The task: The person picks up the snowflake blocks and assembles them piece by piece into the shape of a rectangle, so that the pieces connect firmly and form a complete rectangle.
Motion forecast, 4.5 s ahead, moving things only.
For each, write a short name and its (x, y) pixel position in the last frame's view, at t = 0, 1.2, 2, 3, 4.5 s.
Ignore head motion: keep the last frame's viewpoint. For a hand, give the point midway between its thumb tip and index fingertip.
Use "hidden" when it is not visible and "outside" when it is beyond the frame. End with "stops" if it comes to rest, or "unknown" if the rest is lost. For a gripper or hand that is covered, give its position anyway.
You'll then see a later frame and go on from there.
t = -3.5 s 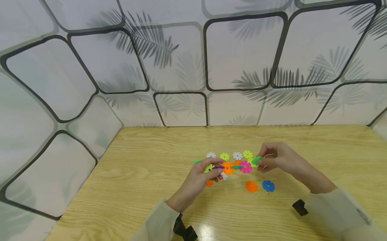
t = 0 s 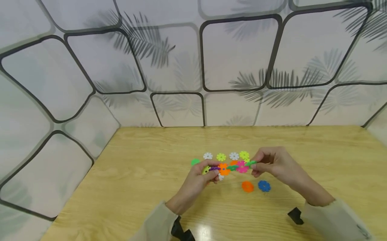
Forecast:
multicolored snowflake block chain: (224, 169) (221, 167) (219, 166) (219, 165) (216, 162)
green snowflake block: (250, 163) (249, 163) (247, 160) (246, 161) (244, 157)
yellow snowflake block: (244, 155) (244, 155) (244, 155) (245, 151) (253, 154)
left hand: (221, 168) (215, 159) stops
right hand: (252, 166) (255, 156) (247, 154) (245, 150) (252, 152)

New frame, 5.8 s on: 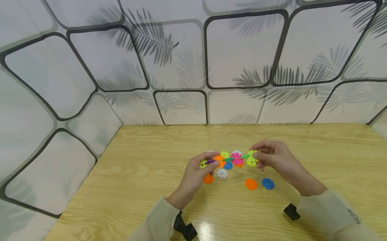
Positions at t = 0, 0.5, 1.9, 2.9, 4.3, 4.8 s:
multicolored snowflake block chain: (220, 161) (218, 160) (226, 197) (221, 199) (222, 203) (224, 207)
green snowflake block: (246, 157) (244, 157) (231, 171) (220, 171) (220, 174) (224, 177)
yellow snowflake block: (253, 155) (251, 157) (231, 161) (219, 163) (220, 165) (223, 168)
yellow snowflake block: (252, 162) (252, 162) (252, 162) (251, 162) (249, 158) (240, 164)
left hand: (219, 159) (218, 158) (226, 168) (215, 162) (218, 165) (221, 167)
right hand: (251, 153) (249, 153) (231, 157) (252, 159) (250, 157) (243, 165)

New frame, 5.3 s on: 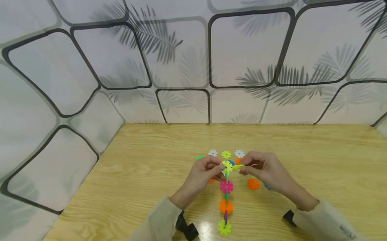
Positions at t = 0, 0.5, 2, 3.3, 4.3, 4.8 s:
multicolored snowflake block chain: (226, 207) (228, 208) (223, 205) (217, 195) (219, 196) (221, 200)
green snowflake block: (227, 177) (227, 178) (223, 176) (215, 167) (216, 168) (219, 172)
yellow snowflake block: (226, 167) (226, 168) (222, 166) (214, 159) (215, 160) (218, 163)
yellow snowflake block: (238, 167) (236, 167) (232, 164) (222, 157) (222, 157) (227, 162)
orange snowflake block: (253, 184) (253, 184) (253, 184) (258, 183) (246, 164) (243, 161)
left hand: (224, 167) (224, 167) (221, 163) (211, 156) (213, 157) (218, 161)
right hand: (240, 168) (237, 171) (246, 178) (259, 185) (246, 163) (244, 160)

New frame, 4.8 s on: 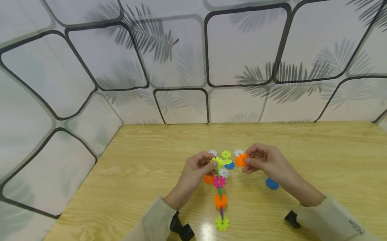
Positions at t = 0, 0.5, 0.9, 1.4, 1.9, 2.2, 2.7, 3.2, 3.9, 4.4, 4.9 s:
orange snowflake block: (242, 160) (241, 162) (239, 164) (238, 165) (238, 166) (235, 164) (234, 162) (233, 163) (235, 163) (234, 162) (232, 165)
blue snowflake block: (272, 183) (272, 183) (272, 183) (272, 183) (272, 183) (272, 183) (272, 183) (272, 183) (271, 181) (253, 164) (247, 163)
right hand: (244, 159) (242, 161) (240, 163) (240, 166) (243, 164) (255, 166) (263, 170) (268, 174) (269, 180) (253, 164) (251, 164)

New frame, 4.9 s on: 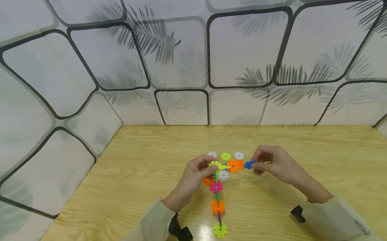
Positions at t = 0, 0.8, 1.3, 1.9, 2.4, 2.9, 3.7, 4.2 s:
multicolored snowflake block chain: (218, 207) (220, 205) (220, 208) (221, 211) (221, 209) (219, 209) (223, 208) (226, 205)
left hand: (218, 164) (219, 163) (220, 165) (219, 166) (219, 165) (220, 165) (222, 164) (224, 168)
right hand: (251, 165) (252, 166) (249, 169) (244, 171) (243, 170) (243, 171) (244, 167) (246, 165)

